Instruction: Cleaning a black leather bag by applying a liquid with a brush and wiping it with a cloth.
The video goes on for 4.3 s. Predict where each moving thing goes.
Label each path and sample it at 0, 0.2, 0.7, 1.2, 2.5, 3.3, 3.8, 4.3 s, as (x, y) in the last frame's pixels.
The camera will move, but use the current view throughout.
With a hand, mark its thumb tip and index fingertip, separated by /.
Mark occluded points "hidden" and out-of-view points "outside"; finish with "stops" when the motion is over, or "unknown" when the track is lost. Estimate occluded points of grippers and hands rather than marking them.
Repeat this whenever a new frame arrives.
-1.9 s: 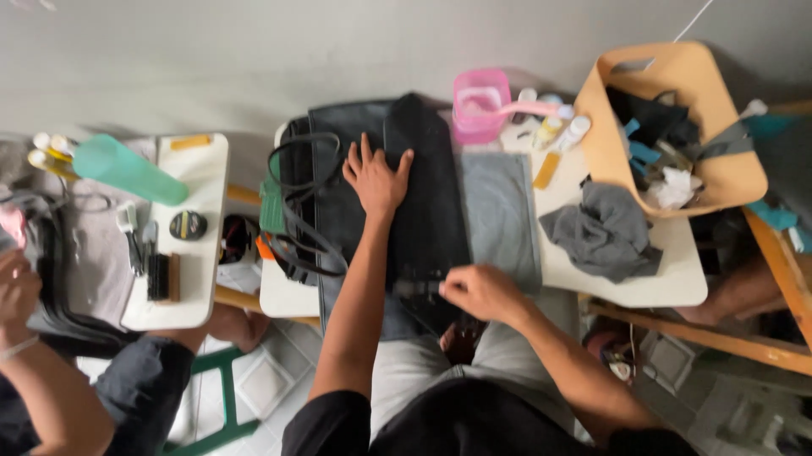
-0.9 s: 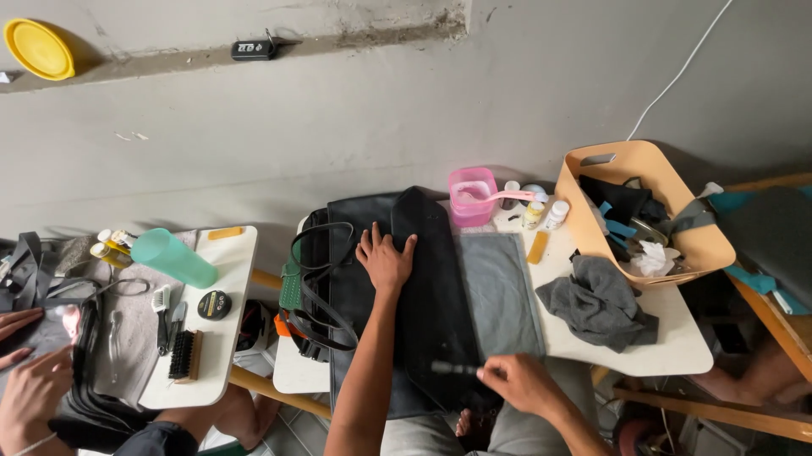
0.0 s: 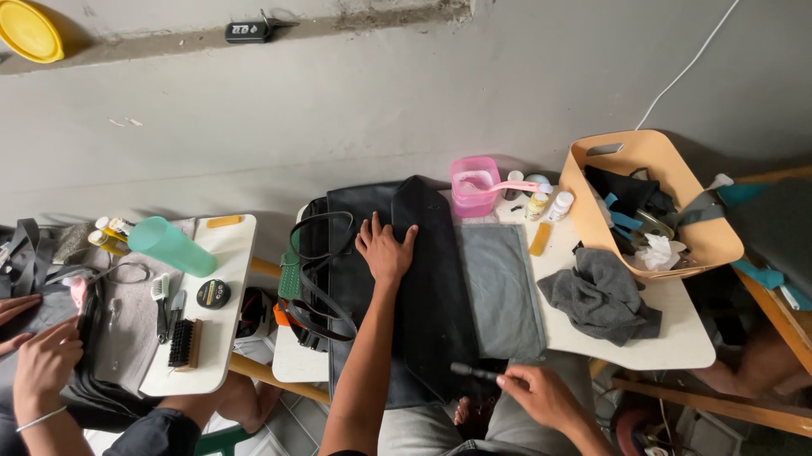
gray toothbrush: (488, 375) (489, 382) (489, 392) (491, 383) (497, 394) (499, 214) (485, 191) (495, 199)
right hand: (502, 382)/(507, 392) (502, 388)/(507, 400) (504, 397)/(512, 410) (504, 389)/(509, 400) (510, 400)/(515, 407) (522, 241)/(517, 221) (494, 195)/(500, 203) (511, 216)/(506, 204)

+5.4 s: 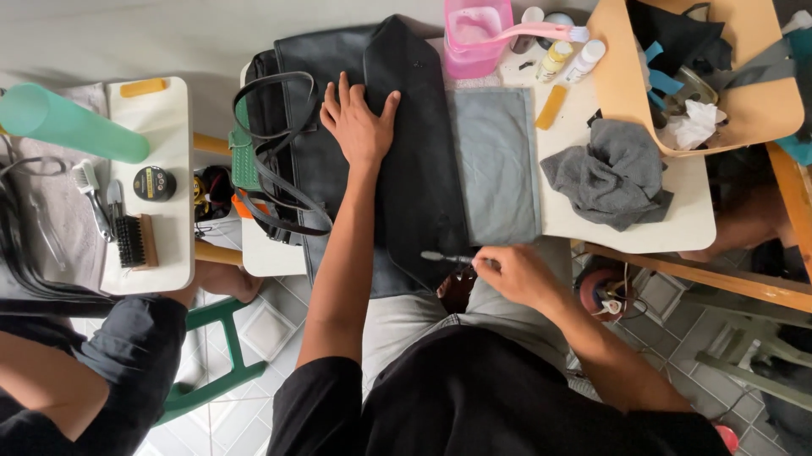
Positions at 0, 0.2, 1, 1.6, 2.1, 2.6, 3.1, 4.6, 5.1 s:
gray toothbrush: (459, 260) (464, 264) (480, 252) (472, 265) (464, 271) (455, 271) (448, 271) (454, 238) (426, 255)
right hand: (479, 265)/(478, 264) (484, 269)/(483, 269) (498, 265)/(499, 267) (488, 272)/(491, 282) (483, 278)/(485, 283) (470, 279)/(481, 286) (463, 277)/(471, 282) (469, 246)/(481, 259) (443, 257)/(454, 264)

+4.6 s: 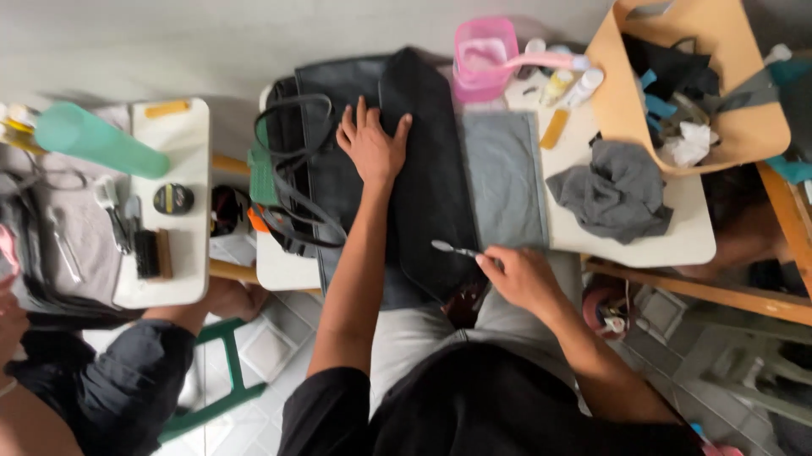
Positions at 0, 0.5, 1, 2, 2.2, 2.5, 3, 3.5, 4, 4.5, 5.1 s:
gray toothbrush: (467, 252) (440, 269) (466, 276) (472, 255) (488, 180) (493, 47) (495, 61) (475, 159) (471, 232) (462, 221) (432, 248)
left hand: (411, 119)/(381, 115) (412, 120)/(383, 117) (411, 119)/(383, 117) (410, 118)/(380, 114) (409, 118)/(379, 114) (410, 118)/(378, 114) (410, 116)/(379, 112) (408, 120)/(378, 113) (408, 120)/(378, 115) (410, 121)/(380, 115) (389, 129)/(380, 114)
right hand: (483, 260)/(494, 273) (457, 270)/(467, 278) (483, 281)/(494, 289) (485, 261)/(496, 273) (509, 190)/(513, 199) (503, 56)/(497, 51) (507, 74)/(492, 64) (499, 172)/(478, 159) (488, 251)/(469, 227) (475, 238)/(460, 217) (447, 261)/(425, 242)

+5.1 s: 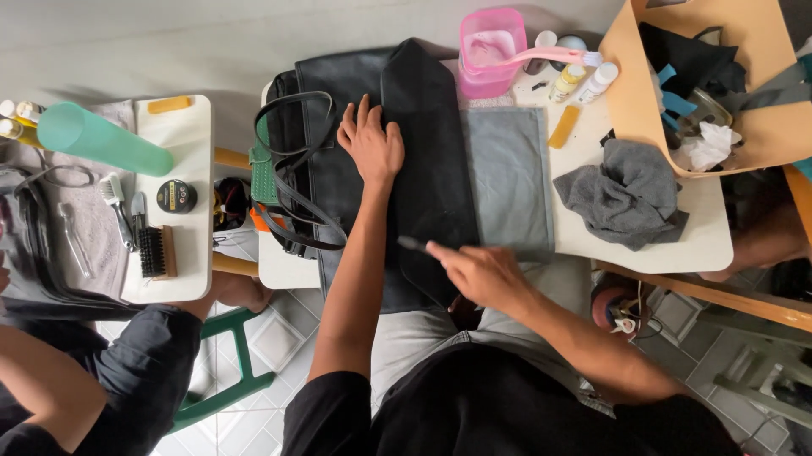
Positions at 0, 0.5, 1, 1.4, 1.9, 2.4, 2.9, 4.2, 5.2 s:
gray toothbrush: (433, 251) (442, 222) (450, 210) (461, 270) (470, 268) (497, 47) (500, 67) (462, 191) (458, 248)
left hand: (391, 127)/(383, 111) (389, 130)/(383, 110) (390, 130)/(381, 109) (400, 122)/(381, 110) (402, 119)/(381, 108) (385, 121)/(370, 96) (389, 120)/(380, 98) (386, 123)/(388, 102) (387, 120)/(391, 101)
right hand: (447, 264)/(425, 245) (456, 241)/(438, 218) (464, 226)/(448, 205) (480, 281)/(459, 266) (489, 276)/(470, 263) (513, 70)/(506, 56) (511, 81)/(499, 83) (475, 212)/(461, 191) (479, 260)/(457, 244)

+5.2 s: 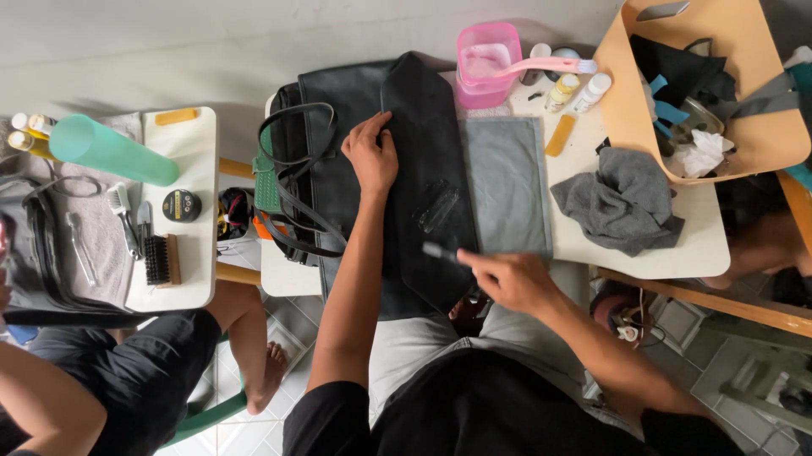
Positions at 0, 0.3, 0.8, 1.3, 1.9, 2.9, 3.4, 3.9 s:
gray toothbrush: (458, 257) (468, 274) (512, 106) (490, 63) (448, 222) (437, 261) (447, 248) (434, 209)
right hand: (479, 270)/(457, 254) (491, 285)/(468, 271) (527, 130)/(522, 113) (500, 66)/(498, 73) (467, 229)/(451, 217) (454, 260)/(443, 258) (465, 252)/(453, 246) (453, 213)/(444, 211)

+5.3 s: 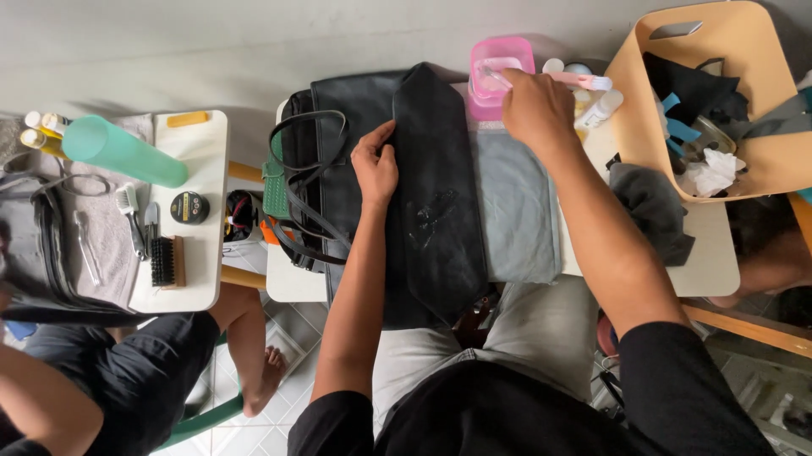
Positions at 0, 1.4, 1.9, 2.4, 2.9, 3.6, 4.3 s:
gray toothbrush: (505, 81) (436, 174) (434, 212) (453, 200) (472, 177) (445, 167) (434, 182)
left hand: (387, 151)/(391, 124) (387, 151)/(399, 131) (377, 153)/(400, 131) (379, 151)/(399, 130) (387, 141)/(392, 130) (451, 380)/(465, 363) (386, 213)/(385, 182)
right hand: (517, 96)/(505, 77) (455, 176)/(443, 171) (455, 204)/(444, 201) (476, 198)/(466, 194) (493, 182)/(484, 176) (466, 171)/(460, 164) (453, 180)/(448, 174)

